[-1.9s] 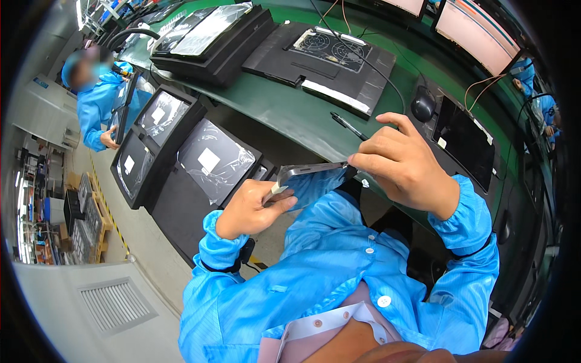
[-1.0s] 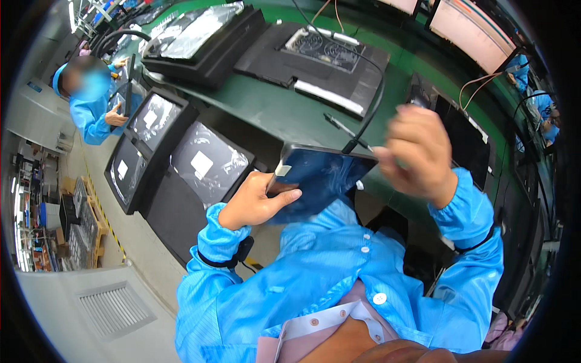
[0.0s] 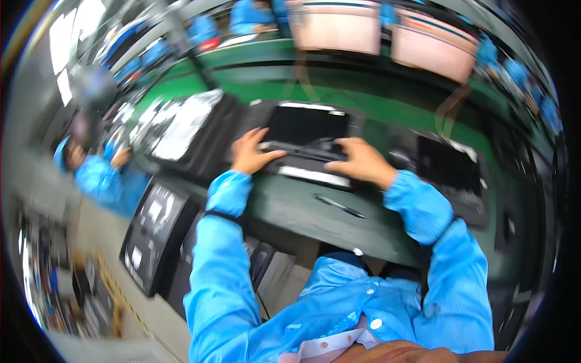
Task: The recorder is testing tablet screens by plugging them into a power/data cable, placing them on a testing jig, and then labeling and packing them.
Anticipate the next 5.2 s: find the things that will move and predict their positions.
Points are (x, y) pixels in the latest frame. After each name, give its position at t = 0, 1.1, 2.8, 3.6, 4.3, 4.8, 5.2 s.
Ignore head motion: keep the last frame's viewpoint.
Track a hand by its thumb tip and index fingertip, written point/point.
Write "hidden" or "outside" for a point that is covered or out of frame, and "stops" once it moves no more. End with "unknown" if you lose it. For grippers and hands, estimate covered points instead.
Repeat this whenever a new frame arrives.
film-wrapped tablet: (448, 166) (448, 166) (448, 166) (448, 166) (456, 176) (453, 217) (195, 299)
film-wrapped tablet: hidden hidden (479, 123) (550, 187) (550, 206) stops
black foam tray: hidden (518, 163) (494, 137) (551, 213) (547, 231) stops
black cable with white plug: hidden hidden (492, 184) (492, 184) (480, 183) (470, 199) (463, 210)
left hand: (280, 155)/(264, 129) (402, 245)/(393, 195) (341, 230)/(350, 221) (393, 246)/(402, 239) (451, 210)/(451, 179) (443, 216)/(446, 203) (179, 300)/(180, 295)

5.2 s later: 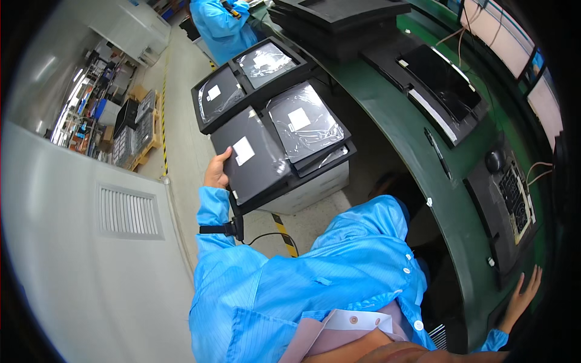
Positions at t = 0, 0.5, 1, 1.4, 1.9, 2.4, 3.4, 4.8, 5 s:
film-wrapped tablet: hidden hidden hidden hidden hidden hidden (472, 165) (514, 218) (514, 212)
black cable with white plug: (491, 250) (491, 250) (491, 250) (491, 250) (491, 250) (491, 250) (479, 235) hidden hidden
left hand: (231, 148)/(233, 146) (367, 151)/(365, 141) (469, 248)/(475, 245) (467, 244)/(471, 243) (466, 244)/(470, 243) (475, 255)/(489, 241) (465, 167)/(473, 167) (516, 238)/(518, 240) (517, 228)/(518, 234)

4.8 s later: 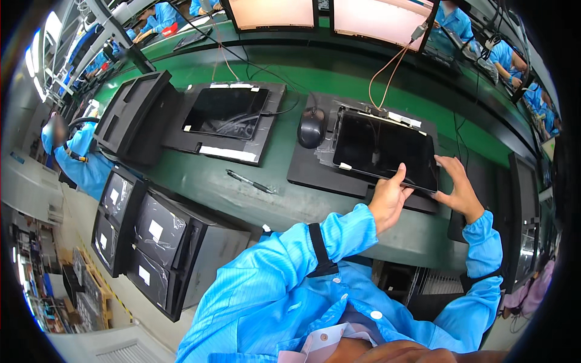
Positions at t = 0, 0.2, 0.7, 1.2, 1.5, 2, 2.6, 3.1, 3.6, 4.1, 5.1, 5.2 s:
black foam tray: (132, 113) (132, 113) (132, 113) (132, 113) (132, 113) (132, 113) (132, 113) (132, 113) (132, 113) (109, 141) (161, 259) (155, 252)
black pen: (251, 181) (251, 181) (251, 181) (240, 185) (165, 218) (168, 217) (151, 265) (154, 256) (256, 171) (256, 181) stops
left hand: (403, 164)/(410, 160) (395, 156)/(405, 156) (328, 210)/(332, 196) (169, 267)/(149, 260) (185, 269)/(163, 257) (185, 270)/(164, 257) (187, 270)/(176, 265) (185, 270)/(162, 258) (165, 215)/(156, 205) (106, 173)/(116, 171) (188, 231)/(198, 225) (186, 231)/(195, 228)
right hand: (433, 198)/(438, 156) (428, 197)/(431, 158) (409, 181)/(414, 153) (243, 189)/(249, 186) (155, 228)/(157, 227) (158, 223)/(158, 224) (147, 277)/(147, 274) (147, 260)/(138, 257) (267, 190)/(272, 184) (224, 230)/(224, 220) (242, 241)/(242, 232) (247, 245)/(247, 236)

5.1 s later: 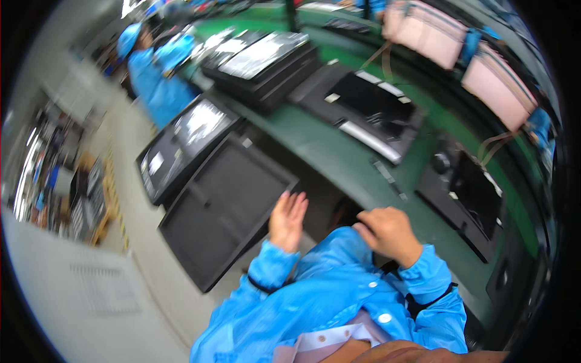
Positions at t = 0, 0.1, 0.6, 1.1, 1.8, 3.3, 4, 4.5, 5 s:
film-wrapped tablet: (372, 105) (372, 105) (372, 105) (372, 105) (376, 103) (241, 180) (243, 170) stops
black foam tray: (229, 211) (227, 200) (230, 200) (228, 192) stops
black data cable: hidden (429, 132) (429, 132) (429, 132) (417, 119) (427, 131) stops
left hand: (286, 195)/(292, 194) (283, 195)/(287, 195) (273, 187)/(281, 188) (364, 181)/(364, 178) (367, 122)/(380, 97) (225, 180)/(212, 168) (265, 190)/(262, 171) (307, 195)/(305, 183) (447, 291)/(476, 234)
right hand: (359, 228)/(364, 219) (363, 234)/(367, 225) (387, 241)/(392, 233) (427, 160)/(430, 158) (411, 123)/(415, 120) (432, 154)/(443, 142) (519, 250)/(527, 242) unknown

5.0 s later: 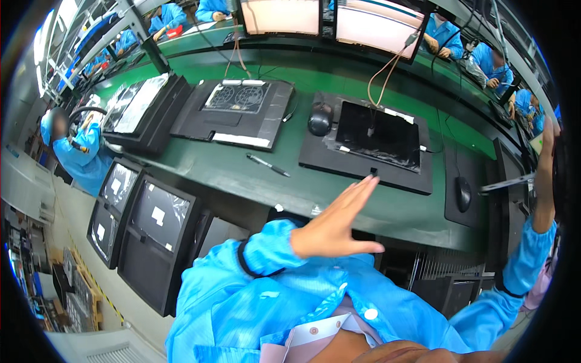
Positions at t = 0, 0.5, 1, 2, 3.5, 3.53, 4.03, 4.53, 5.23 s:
film-wrapped tablet: (513, 182) (219, 191) (233, 201) (245, 216) (244, 105) stops
black foam tray: (513, 200) (513, 200) (513, 200) (513, 200) (513, 200) (513, 200) (513, 200) (518, 163) (127, 99)
black data cable: (295, 100) (286, 93) (255, 104) (260, 111) (299, 102) stops
left hand: (373, 246)/(373, 178) (239, 230)/(239, 219) (222, 241)/(222, 232) (235, 245)/(235, 234) (225, 128)/(208, 110) (224, 127)/(208, 109) (212, 122)/(199, 106) (353, 195)/(351, 132) (115, 121)/(123, 121)
right hand: (540, 120)/(537, 106) (295, 114)/(295, 106) (264, 146)/(248, 138) (268, 174)/(256, 173) (260, 126)/(278, 115) (262, 129)/(279, 114) (474, 176)/(488, 178) (472, 231)/(481, 225) (282, 231)/(277, 224)

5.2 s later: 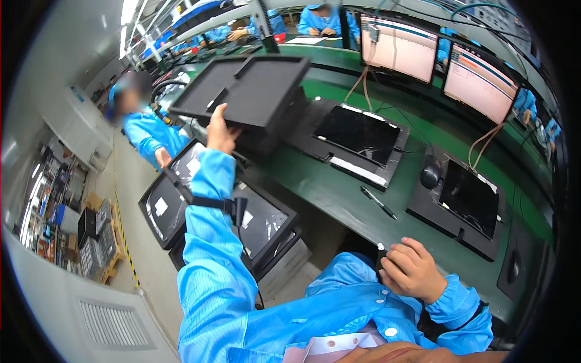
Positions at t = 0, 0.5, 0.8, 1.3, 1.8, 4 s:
black foam tray: (241, 89) (247, 90) (255, 90) stops
left hand: (224, 106)/(230, 109) (228, 105)/(232, 109) (333, 123)/(331, 107) (427, 255)/(432, 250) (433, 253)/(437, 249) (451, 260)/(462, 242)
right hand: (386, 269)/(386, 262) (445, 265)/(451, 259) (500, 243)/(503, 242) unknown

